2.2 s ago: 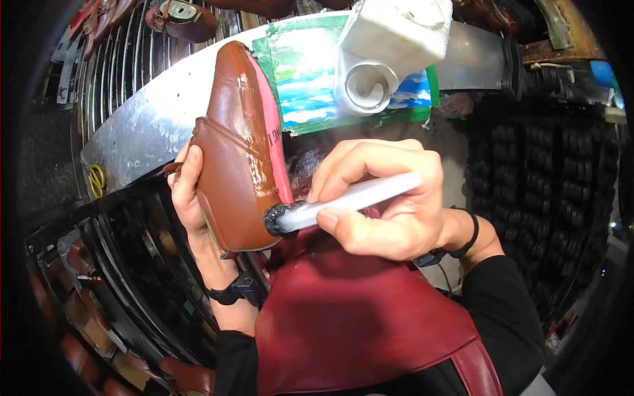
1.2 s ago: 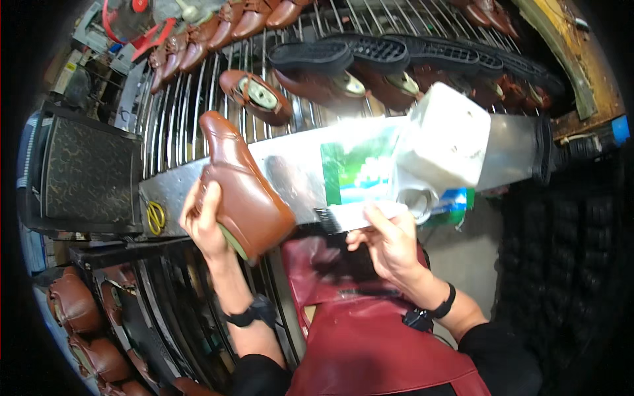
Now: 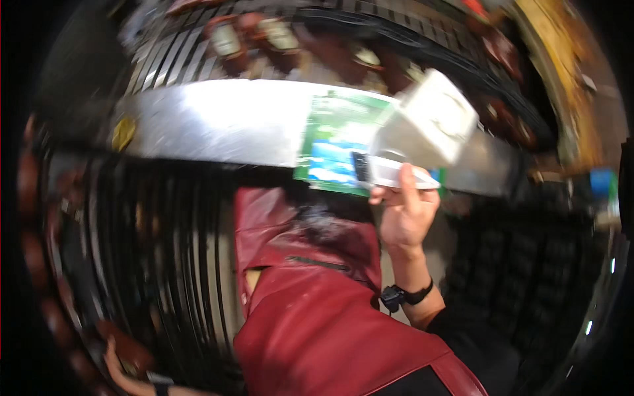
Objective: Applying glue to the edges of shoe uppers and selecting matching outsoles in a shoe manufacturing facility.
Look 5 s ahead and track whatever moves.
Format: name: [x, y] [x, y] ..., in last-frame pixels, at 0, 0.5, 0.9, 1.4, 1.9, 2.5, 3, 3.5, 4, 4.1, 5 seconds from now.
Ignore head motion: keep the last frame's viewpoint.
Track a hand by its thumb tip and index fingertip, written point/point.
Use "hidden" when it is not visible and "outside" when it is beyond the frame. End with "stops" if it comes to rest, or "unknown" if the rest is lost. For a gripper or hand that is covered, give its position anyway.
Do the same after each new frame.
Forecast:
white-handled glue brush: [391, 171] [408, 189] [384, 180] [313, 125] [316, 215] [336, 236] [341, 129] [412, 182] [404, 155] [395, 162] [346, 243]
brown leather shoe upper: [127, 348] [203, 250] [273, 189] [267, 185] [267, 187] [271, 186] [259, 120] [268, 128] [306, 195] [309, 194] [289, 170]
left hand: [114, 348]/[111, 339] [186, 239]/[160, 212] [253, 187]/[244, 169] [255, 191]/[247, 180] [255, 183]/[248, 170] [265, 174]/[254, 144] [260, 145]/[264, 99] [236, 151]/[232, 114] [259, 216]/[267, 174] [259, 209]/[269, 170] [256, 155]/[275, 142]
right hand: [407, 169]/[400, 167] [401, 185]/[406, 180] [405, 173]/[389, 177] [312, 120]/[308, 126] [312, 224]/[305, 215] [328, 248]/[327, 228] [344, 151]/[331, 121] [410, 176]/[408, 174] [421, 152]/[409, 154] [408, 159]/[399, 161] [337, 248]/[339, 233]

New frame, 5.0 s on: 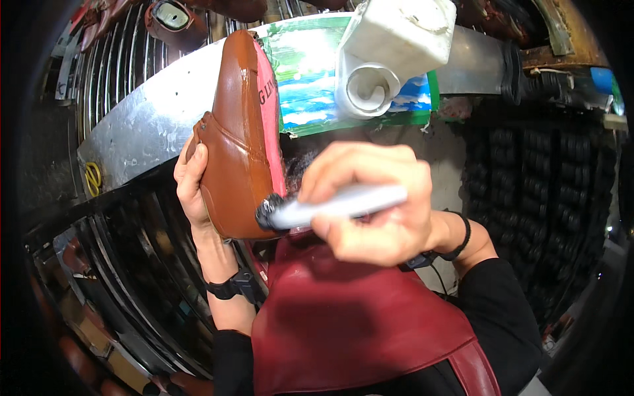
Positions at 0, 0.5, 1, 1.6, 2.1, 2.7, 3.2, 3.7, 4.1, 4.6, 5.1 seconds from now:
white-handled glue brush: [332, 206] [341, 186] [346, 62] [244, 8] [279, 68] [307, 63] [317, 84] [389, 100] [382, 106] [269, 122] [266, 126]
brown leather shoe upper: [241, 141] [233, 126] [235, 114] [223, 138] [204, 130] [140, 61] [159, 35] stops
brown leather shoe upper: hidden hidden hidden hidden hidden hidden [194, 394] [186, 357] [166, 190] [229, 166] [230, 166]
left hand: [198, 144]/[215, 118] [185, 130]/[212, 106] [220, 140]/[224, 114] [179, 194]/[175, 142] [160, 169]/[167, 132] [141, 38]/[121, 51] [170, 362]/[167, 367] [154, 328]/[144, 307] [212, 163]/[188, 133] [228, 172]/[214, 164] [226, 170]/[214, 159]
right hand: [324, 217]/[319, 197] [338, 202]/[312, 170] [340, 82]/[309, 53] outside [285, 66]/[273, 68] [327, 48]/[318, 58] [338, 66]/[323, 61] [392, 94]/[391, 87] [381, 100]/[377, 100] [270, 110]/[266, 117] [265, 120]/[263, 125]

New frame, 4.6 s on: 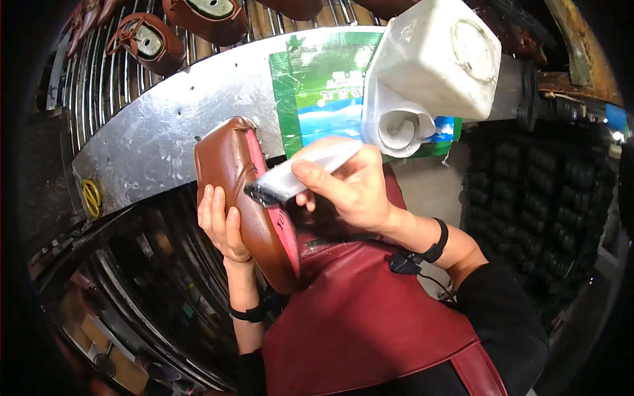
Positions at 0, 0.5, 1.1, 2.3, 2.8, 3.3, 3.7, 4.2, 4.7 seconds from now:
white-handled glue brush: [300, 172] [299, 181] [352, 242] [431, 146] [419, 133] [365, 238] [369, 267] [412, 300] [307, 149]
brown leather shoe upper: [248, 203] [249, 204] [259, 204] [207, 145] [300, 212] [286, 207] [262, 198] [264, 216] [221, 174]
left hand: [246, 207]/[233, 204] [245, 206]/[233, 199] [258, 193]/[224, 170] [197, 197]/[170, 146] [263, 260]/[245, 212] [236, 226]/[249, 182] [211, 199]/[221, 168] [191, 225]/[219, 184] [165, 185]/[185, 154]
right hand: [302, 161]/[294, 163] [299, 176]/[294, 177] [349, 252]/[340, 242] [436, 140]/[428, 133] [444, 115]/[425, 124] [363, 241]/[357, 237] [356, 277]/[359, 267] [398, 303]/[390, 309] [333, 123]/[316, 140]

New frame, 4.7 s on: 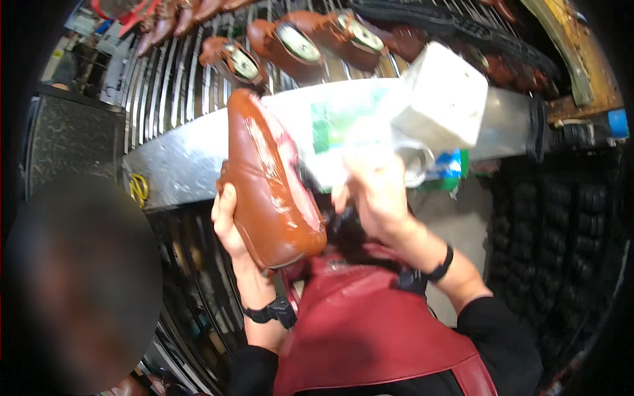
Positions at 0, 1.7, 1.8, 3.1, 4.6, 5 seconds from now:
white-handled glue brush: [332, 170] [426, 176] [424, 177] [342, 215] [378, 172] [423, 176]
brown leather shoe upper: [269, 183] [230, 75] stops
brown leather shoe upper: hidden [217, 300] [220, 277] [293, 221] [254, 126] [307, 204]
left hand: [223, 186]/[242, 168] [181, 350]/[171, 339] [184, 338]/[173, 326] [282, 216]/[276, 211] [264, 173]/[231, 126] [280, 234]/[268, 194]
right hand: [350, 153]/[338, 165] [429, 171]/[432, 166] [428, 172]/[432, 166] [345, 214]/[339, 215] [372, 171]/[370, 165] [429, 167]/[422, 171]

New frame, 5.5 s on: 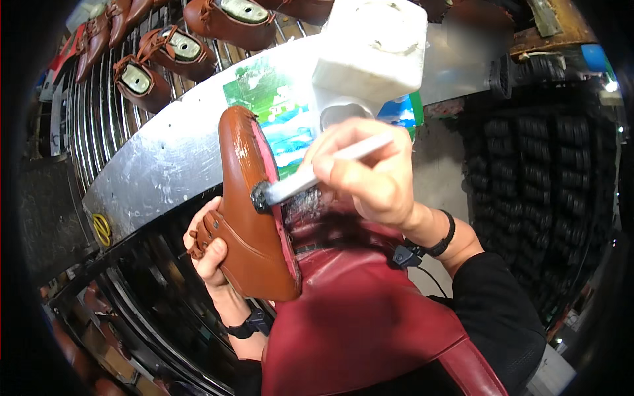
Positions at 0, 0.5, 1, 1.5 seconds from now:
white-handled glue brush: [319, 171] [320, 267] [314, 233] [254, 177]
brown leather shoe upper: [252, 210] [227, 196] [204, 188] [168, 177]
left hand: [220, 243]/[219, 196] [189, 207]/[200, 184] [197, 204]/[202, 181] [129, 187]/[133, 172]
right hand: [321, 165]/[319, 169] [307, 273]/[308, 262] [321, 246]/[274, 229] [274, 144]/[265, 160]

